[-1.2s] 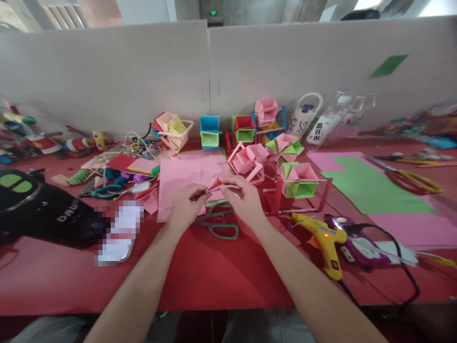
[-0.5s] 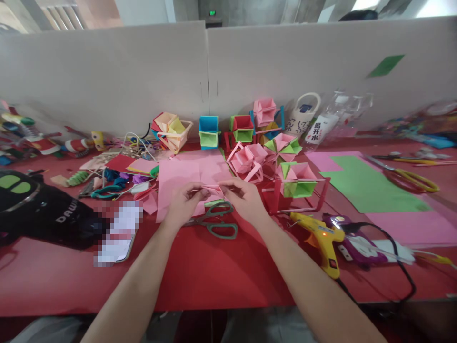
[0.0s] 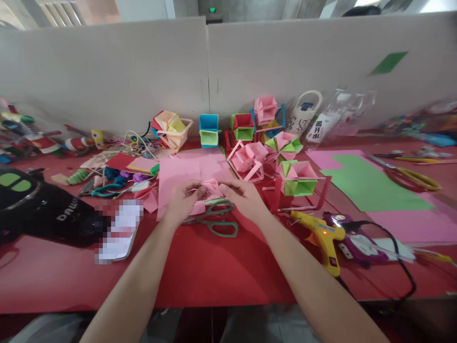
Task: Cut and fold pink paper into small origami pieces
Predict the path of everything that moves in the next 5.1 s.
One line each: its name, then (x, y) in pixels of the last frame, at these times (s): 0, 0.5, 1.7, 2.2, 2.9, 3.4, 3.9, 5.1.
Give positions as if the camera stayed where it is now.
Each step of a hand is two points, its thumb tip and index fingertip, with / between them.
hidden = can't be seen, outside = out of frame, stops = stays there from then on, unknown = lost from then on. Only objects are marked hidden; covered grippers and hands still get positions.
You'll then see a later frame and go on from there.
left hand: (209, 187)/(208, 186) (210, 189)/(212, 188) (215, 197)/(215, 200) (209, 192)/(211, 192) (208, 200)/(216, 202) (207, 197)/(219, 197) (211, 195)/(212, 189) (212, 196)/(211, 186)
right hand: (220, 187)/(214, 184) (220, 185)/(218, 184) (217, 188)/(222, 192) (219, 190)/(212, 187) (213, 195)/(211, 183) (215, 196)/(218, 197) (222, 192)/(220, 193) (223, 192)/(213, 187)

